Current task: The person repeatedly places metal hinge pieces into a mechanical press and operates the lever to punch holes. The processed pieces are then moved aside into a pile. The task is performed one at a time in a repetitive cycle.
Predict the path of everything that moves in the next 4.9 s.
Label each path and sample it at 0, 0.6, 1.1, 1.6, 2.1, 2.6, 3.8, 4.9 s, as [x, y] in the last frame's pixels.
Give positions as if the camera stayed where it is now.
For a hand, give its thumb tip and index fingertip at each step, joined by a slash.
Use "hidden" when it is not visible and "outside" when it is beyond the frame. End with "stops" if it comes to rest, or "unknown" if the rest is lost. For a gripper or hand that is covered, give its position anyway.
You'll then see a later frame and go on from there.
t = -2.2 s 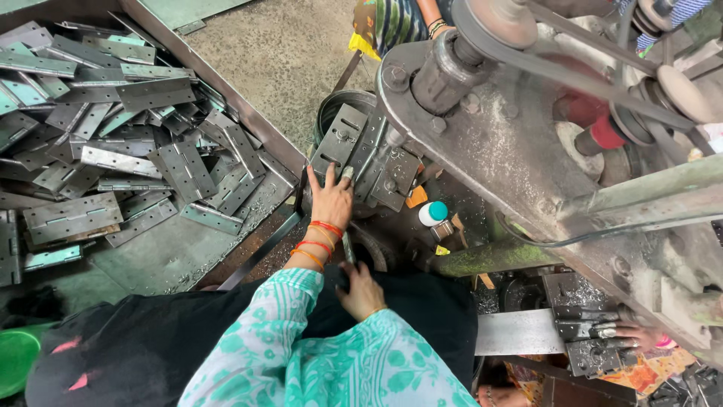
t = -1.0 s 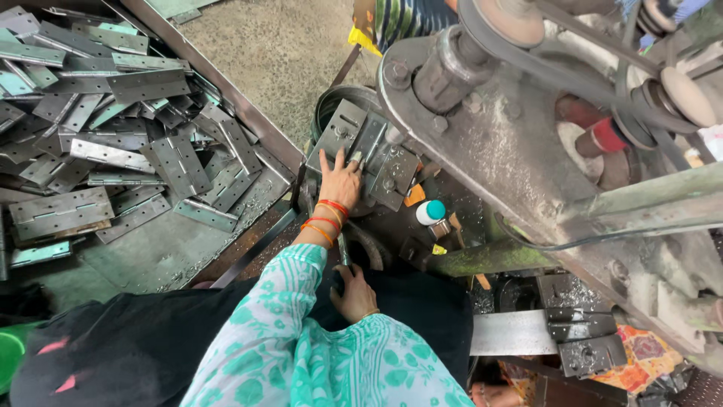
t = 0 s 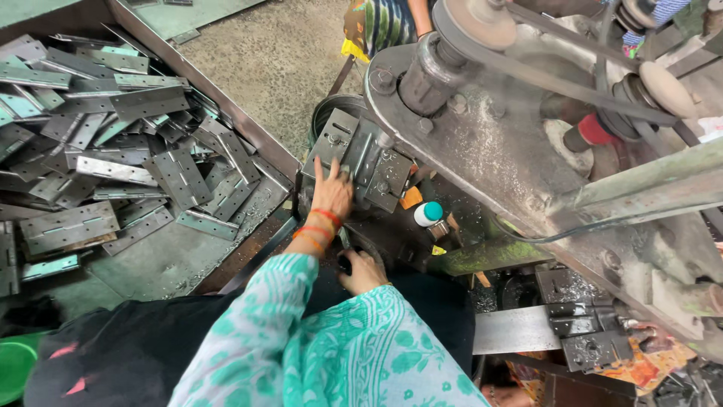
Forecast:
press lever with black grip: [345, 241] [342, 241] [347, 243] [347, 243] [345, 249] [345, 242] [344, 242] [344, 257]
steel hinge: [360, 165] [350, 184] [358, 198] [354, 180] [358, 171] [357, 171] [361, 154] [368, 142]
left hand: [348, 189]/[346, 180] [335, 208]/[339, 195] [330, 188]/[332, 180] [341, 215]/[341, 194] [340, 195]/[344, 186] [342, 196]/[342, 187] [350, 183]/[348, 180] [356, 174]/[354, 159]
right hand: [339, 275]/[341, 253] [335, 266]/[345, 248] [378, 208]/[384, 206] [352, 220]/[354, 200] [336, 285]/[340, 262] [340, 278]/[344, 254] [341, 279]/[343, 257] [333, 298]/[336, 276]

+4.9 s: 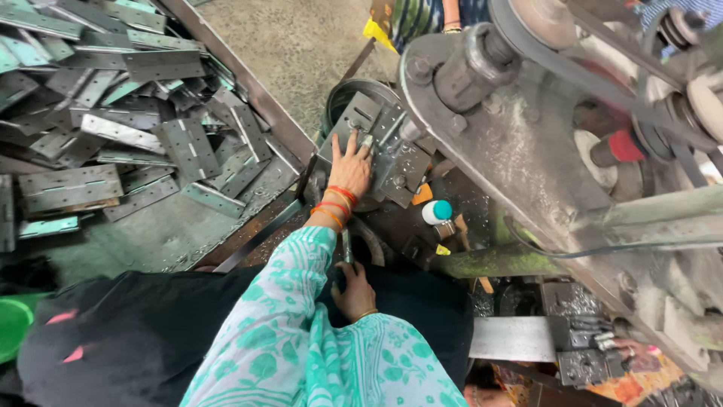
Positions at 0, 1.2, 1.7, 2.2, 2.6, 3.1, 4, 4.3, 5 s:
press lever with black grip: [347, 249] [349, 229] [356, 228] [356, 228] [354, 237] [355, 222] [348, 234] [348, 237] [345, 239]
steel hinge: [189, 149] [171, 154] [339, 154] [380, 168] [378, 159] [378, 159] [376, 150] stops
left hand: [370, 165]/[370, 148] [190, 177]/[164, 173] [328, 180]/[320, 158] [346, 203]/[364, 185] [351, 185]/[366, 174] [345, 185]/[365, 174] [356, 171]/[354, 164] [358, 171]/[361, 159] [359, 169]/[363, 157]
right hand: [331, 290]/[337, 268] [340, 263]/[346, 248] [343, 262]/[350, 246] [343, 265]/[352, 246] [340, 277]/[349, 256] [341, 258]/[350, 239] [336, 275]/[342, 251] [336, 275]/[345, 251] [330, 278]/[339, 254]

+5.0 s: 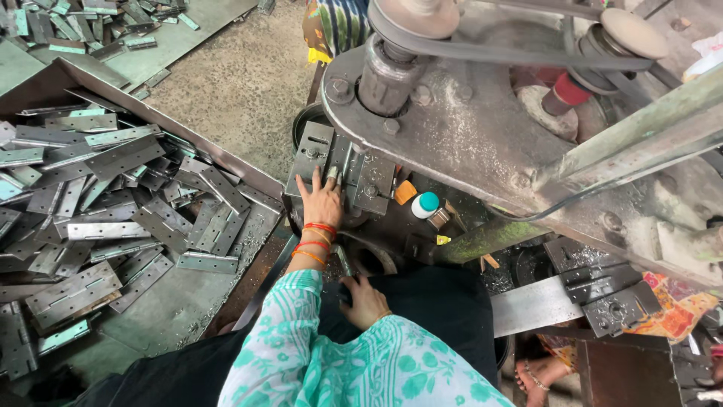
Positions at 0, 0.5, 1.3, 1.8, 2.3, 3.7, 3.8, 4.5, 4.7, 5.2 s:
steel hinge: [345, 166] [345, 163] [346, 154] [343, 149] [348, 151] [346, 208] [350, 204] [339, 194] [339, 188] [339, 185]
left hand: [338, 193]/[339, 180] [338, 182]/[338, 169] [340, 182]/[337, 173] [342, 181]/[339, 173] [344, 177]/[340, 169] [309, 213]/[313, 196] [311, 207]/[312, 188] [325, 220]/[329, 203] [325, 218]/[328, 206] [327, 214]/[329, 203]
right hand: [342, 304]/[343, 278] [340, 308]/[343, 284] [341, 296]/[343, 275] [341, 286]/[344, 266] [340, 306]/[343, 282] [373, 220]/[378, 213] [378, 217]/[384, 208] [343, 291]/[343, 267] [340, 306]/[341, 284] [341, 301]/[342, 278]

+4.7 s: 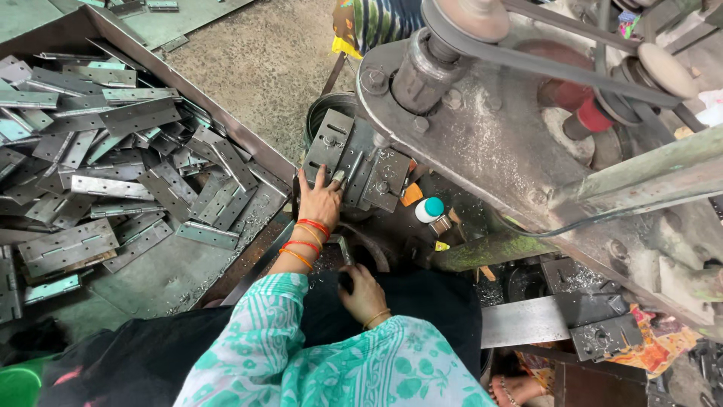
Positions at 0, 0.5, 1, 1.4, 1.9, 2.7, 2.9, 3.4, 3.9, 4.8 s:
press lever with black grip: [346, 252] [344, 243] [343, 252] [344, 240] [343, 240] [344, 241] [343, 256] [343, 247] [340, 252] [342, 234]
steel hinge: [352, 173] [353, 169] [352, 166] [355, 156] [356, 157] [359, 151] [357, 147] [358, 142] [325, 139] hidden
left hand: [334, 200]/[338, 189] [337, 196]/[340, 186] [338, 194]/[341, 177] [344, 183]/[341, 179] [345, 183]/[343, 177] [347, 181]/[351, 167] [349, 181]/[350, 167] [351, 172]/[348, 166] [328, 187]/[326, 168] [238, 200]/[204, 210]
right hand: [338, 288]/[341, 267] [340, 283]/[343, 261] [334, 291]/[337, 270] [340, 276]/[344, 255] [341, 271]/[346, 252] [342, 279]/[344, 259] [333, 297]/[336, 277] [340, 275]/[343, 258] [334, 286]/[338, 263] [340, 263]/[343, 248]

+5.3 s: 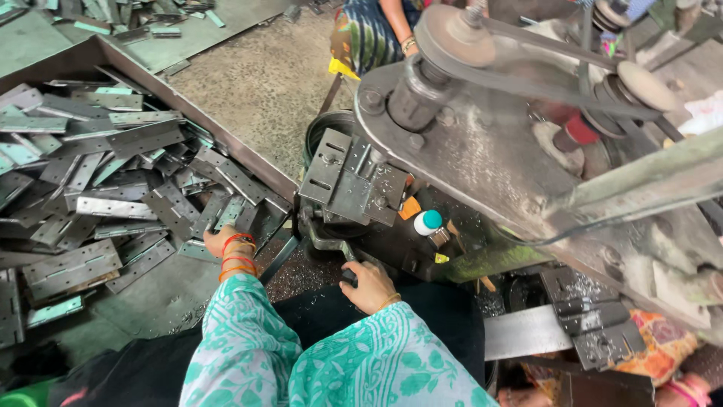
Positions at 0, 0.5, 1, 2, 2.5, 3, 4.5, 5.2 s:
press lever with black grip: [348, 252] [352, 252] [356, 252] [348, 256] [347, 258] [344, 274] [347, 254] [346, 262]
steel hinge: [235, 217] [236, 196] [361, 185] [356, 177] [357, 174] [353, 174] [360, 162] [359, 161]
left hand: [227, 222]/[213, 218] [236, 217]/[218, 205] [343, 235]/[353, 218] [344, 207]/[342, 201] [346, 203]/[343, 198] [345, 205]/[343, 197] [354, 191]/[353, 182] [350, 186]/[349, 178]
right hand: [341, 284]/[345, 268] [344, 285]/[349, 270] [347, 284]/[352, 268] [346, 295]/[351, 272] [345, 295]/[349, 271] [338, 315]/[339, 293] [347, 292]/[349, 271] [342, 298]/[343, 280]

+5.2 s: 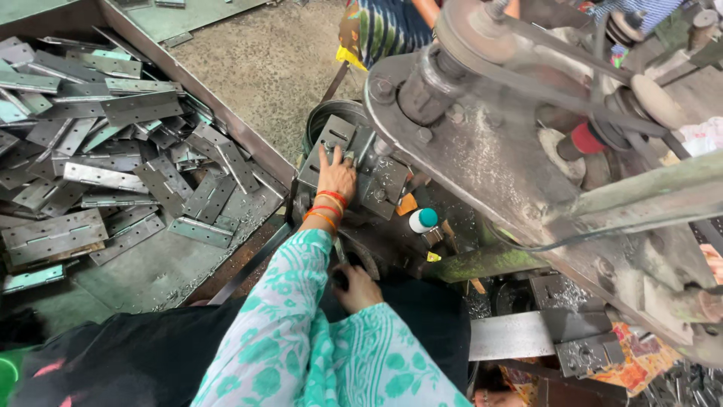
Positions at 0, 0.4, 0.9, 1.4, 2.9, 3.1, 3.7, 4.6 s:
press lever with black grip: [341, 253] [340, 250] [345, 250] [345, 250] [341, 263] [340, 270] [338, 271] [340, 261]
steel hinge: [363, 153] [344, 196] [342, 219] [359, 198] [358, 169] [361, 171] [362, 161] [364, 148]
left hand: [352, 177]/[351, 169] [325, 228]/[327, 215] [314, 221]/[318, 202] [320, 195]/[319, 171] [348, 194]/[346, 189] [348, 196]/[347, 186] [351, 189]/[353, 176] [350, 179]/[352, 165]
right hand: [335, 289]/[337, 271] [332, 282]/[339, 264] [356, 248]/[365, 231] [378, 218]/[383, 212] [330, 299]/[336, 276] [328, 305]/[333, 280] [324, 310]/[328, 286] [332, 297]/[336, 273]

